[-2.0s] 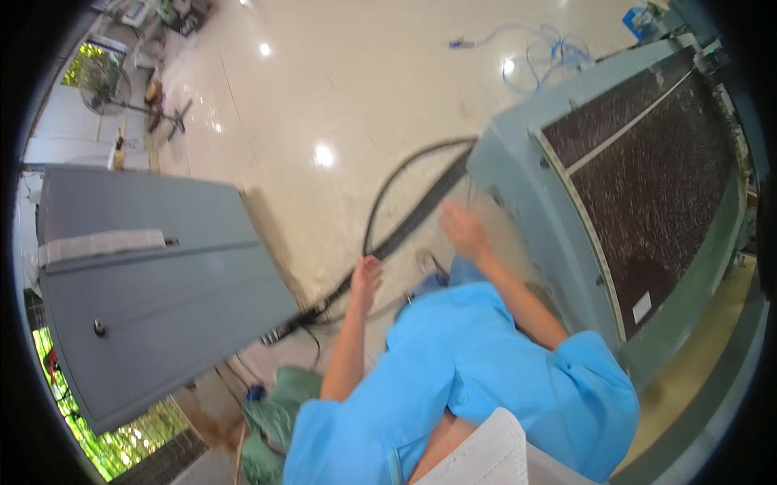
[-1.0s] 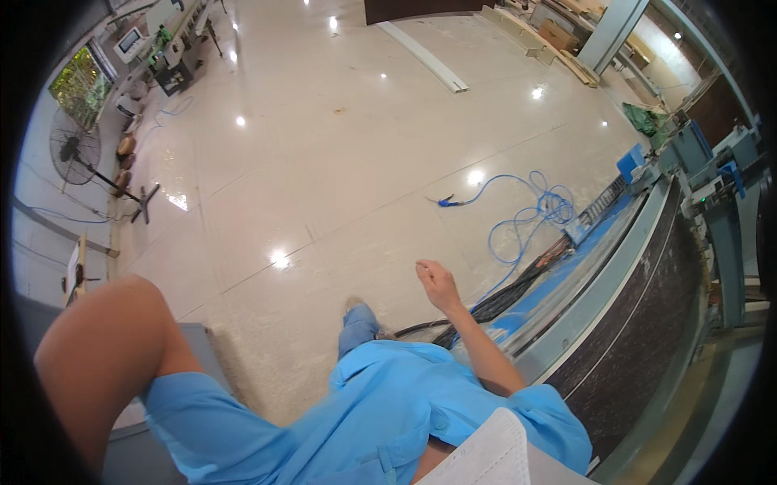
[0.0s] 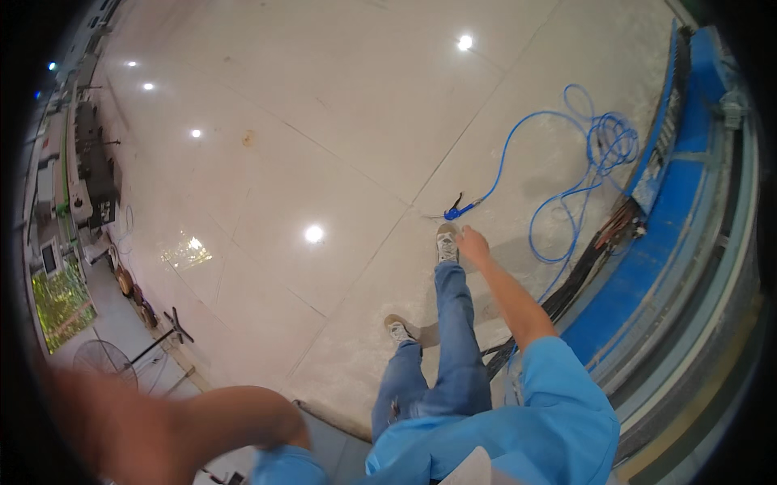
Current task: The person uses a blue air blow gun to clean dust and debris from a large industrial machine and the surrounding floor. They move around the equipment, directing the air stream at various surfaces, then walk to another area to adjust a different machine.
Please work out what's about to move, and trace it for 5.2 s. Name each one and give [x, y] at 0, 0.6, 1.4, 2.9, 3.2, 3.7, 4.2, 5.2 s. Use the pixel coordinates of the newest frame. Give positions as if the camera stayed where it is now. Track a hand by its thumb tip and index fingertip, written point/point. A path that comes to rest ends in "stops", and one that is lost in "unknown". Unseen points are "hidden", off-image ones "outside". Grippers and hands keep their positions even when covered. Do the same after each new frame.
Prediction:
blue air blow gun: [454, 212] [450, 221] [549, 421] [589, 462] [564, 462] [531, 464] [583, 471] [507, 479]
blue air hose: [592, 158] [592, 158] [443, 333] [548, 463] [502, 447] [435, 426] [545, 465] [438, 445]
left hand: [133, 358]/[98, 289] [465, 330]/[471, 325] [432, 388]/[436, 378] [527, 476]/[530, 472] [479, 451]/[478, 446] [410, 422]/[402, 415] [511, 481]/[515, 475] [413, 441]/[412, 435]
right hand: [456, 237]/[464, 232] [458, 222]/[460, 216] [533, 425]/[529, 415] [587, 458]/[585, 455] [562, 460]/[555, 457] [526, 464]/[516, 460] [582, 467]/[580, 463] [502, 480]/[500, 478]

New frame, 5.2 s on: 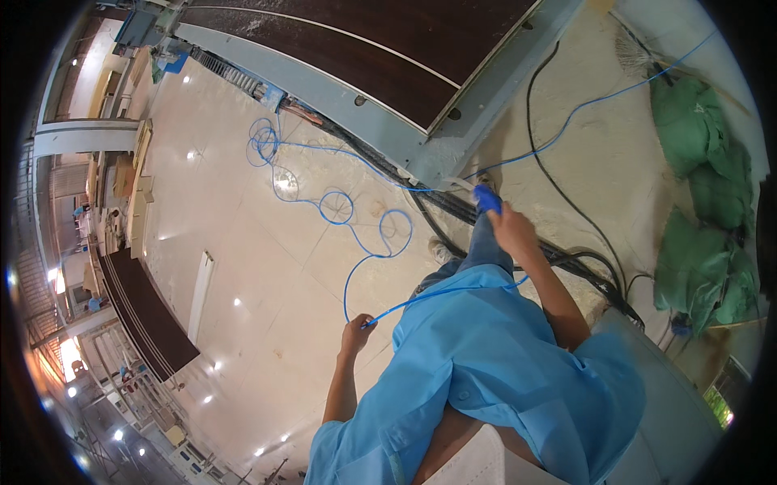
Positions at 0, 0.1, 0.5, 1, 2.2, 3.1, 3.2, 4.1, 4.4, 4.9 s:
blue air blow gun: [488, 200] [529, 184] [574, 109] [538, 72] outside [554, 43] [551, 46] [377, 118] [325, 94] [218, 93]
blue air hose: [443, 291] [459, 291] [496, 242] [525, 187] [533, 59] [507, 133] [503, 143] [347, 260] [301, 230] [239, 201]
left hand: [375, 321]/[371, 320] [385, 313]/[380, 309] [406, 274]/[403, 269] [440, 225]/[436, 219] [490, 129]/[481, 113] [429, 196]/[425, 188] [425, 204]/[421, 196] [302, 310]/[301, 308] [274, 294]/[273, 291] [223, 255]/[225, 252]
right hand: [494, 208]/[506, 208] [524, 202]/[535, 202] [573, 129]/[582, 129] [547, 77]/[550, 85] outside [549, 47]/[546, 53] [548, 51]/[545, 57] [367, 134]/[375, 133] [317, 110]/[324, 107] [227, 103]/[229, 89]

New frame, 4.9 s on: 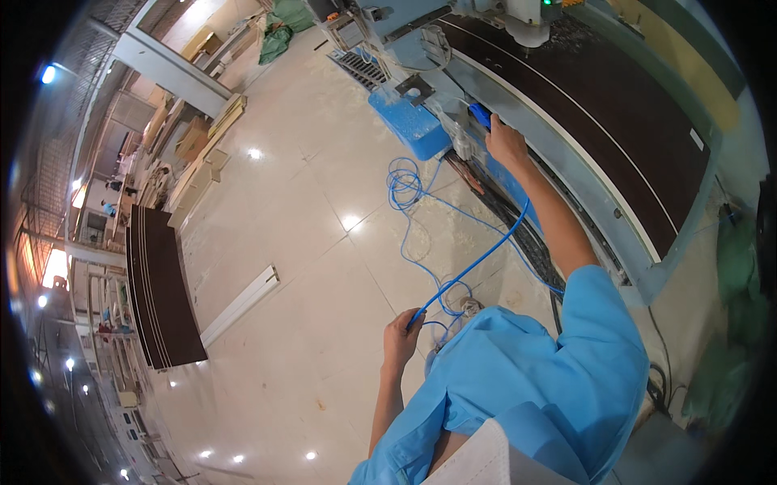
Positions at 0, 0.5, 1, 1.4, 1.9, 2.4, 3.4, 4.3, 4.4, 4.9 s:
blue air blow gun: [481, 115] [634, 132] [665, 199] [579, 362] [513, 143] [527, 93] [491, 51] [498, 20] [485, 15] [392, 21]
blue air hose: [480, 261] [502, 257] [484, 271] [418, 280] [363, 127] [387, 98] [382, 38] [403, 24] [395, 25] [325, 52]
left hand: [424, 317]/[422, 313] [403, 302]/[403, 294] [365, 282]/[365, 279] [324, 253]/[327, 250] [270, 156]/[274, 161] [298, 126]/[297, 125] [315, 57]/[318, 57] [338, 32]/[339, 34] [334, 33]/[335, 35] [292, 56]/[295, 57]
right hand: [491, 134]/[498, 121] [619, 148]/[632, 150] [650, 212]/[664, 216] [572, 348]/[574, 347] [504, 137]/[497, 141] [522, 86]/[517, 92] [491, 47]/[487, 48] [495, 20]/[493, 23] [482, 15]/[480, 19] [389, 23]/[389, 28]

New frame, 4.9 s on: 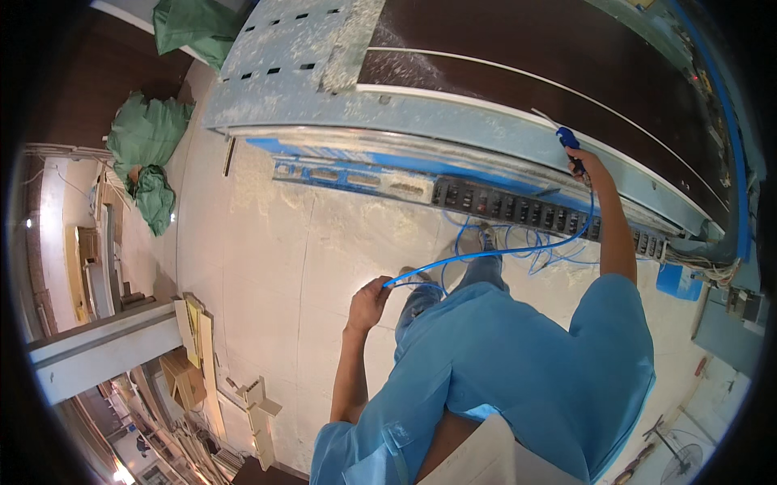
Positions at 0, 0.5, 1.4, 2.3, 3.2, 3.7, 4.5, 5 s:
blue air blow gun: [568, 141] [458, 160] [366, 137] [376, 56] [382, 11] outside [362, 72] [350, 111]
blue air hose: [498, 252] [399, 293] [299, 252] [298, 176] [283, 52] [294, 39] [280, 129] [254, 151]
left hand: [391, 286]/[391, 282] [311, 297]/[313, 295] [241, 224]/[246, 227] [241, 171]/[244, 172] [261, 84]/[262, 89] [272, 91]/[268, 93] [271, 80]/[269, 87] [254, 89]/[256, 92]
right hand: [567, 146]/[571, 156] [445, 171]/[451, 175] [355, 143]/[366, 158] [368, 58]/[367, 75] [385, 11]/[369, 18] outside [347, 75]/[360, 93] [336, 114]/[347, 134]

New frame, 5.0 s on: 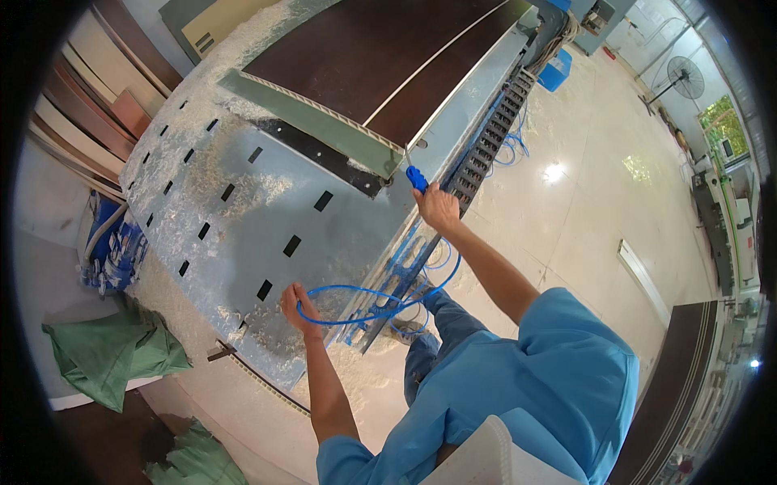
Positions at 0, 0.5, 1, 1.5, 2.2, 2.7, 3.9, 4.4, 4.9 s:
blue air blow gun: [416, 179] [406, 181] [409, 177] [412, 175] [258, 99] [279, 91] [611, 262] [619, 160] [638, 64]
blue air hose: [382, 314] [378, 311] [380, 301] [370, 305] [306, 206] [307, 212] [546, 326] [574, 263] [593, 164]
left hand: [298, 284]/[299, 287] [299, 263]/[297, 267] [298, 265]/[298, 271] [302, 266]/[300, 269] [316, 273]/[305, 275] [312, 279]/[301, 280] [487, 281]/[481, 285] [553, 222]/[546, 229] [588, 151]/[584, 158]
right hand: [413, 192]/[433, 195] [398, 191]/[424, 197] [398, 188]/[426, 192] [405, 190]/[428, 193] [254, 110]/[275, 102] [271, 105]/[289, 99] [614, 259]/[601, 263] [619, 161]/[614, 170] [641, 72]/[638, 73]

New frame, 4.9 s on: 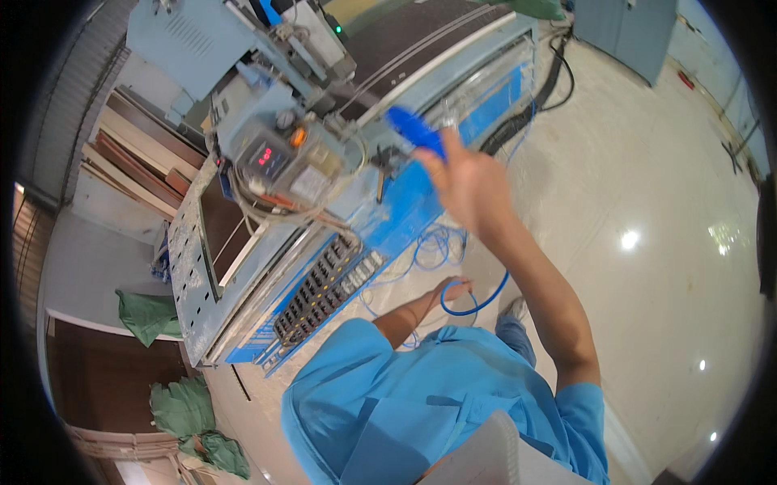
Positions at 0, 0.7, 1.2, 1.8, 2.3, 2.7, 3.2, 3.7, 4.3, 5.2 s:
blue air blow gun: [415, 131] [524, 48] [563, 28] [546, 20] [485, 7] [439, 9] [483, 16] [523, 27] [464, 7] outside
blue air hose: [480, 307] [566, 188] [596, 119] [585, 71] [534, 23] [489, 18] [527, 29] [575, 63] [511, 26] [530, 29]
left hand: [471, 286]/[469, 294] [520, 202]/[516, 206] [553, 120]/[549, 128] [550, 70]/[550, 81] [519, 26]/[527, 34] [530, 16]/[535, 20] [556, 33]/[562, 40] [596, 65]/[602, 69] [553, 32]/[555, 36] [568, 41]/[569, 45]
right hand: [420, 154]/[445, 151] [528, 52]/[536, 56] [566, 27]/[570, 37] [547, 19]/[552, 27] [485, 6]/[490, 12] [439, 8]/[443, 13] [482, 15]/[490, 20] [523, 25]/[531, 30] [463, 5]/[467, 10] outside/[481, 3]

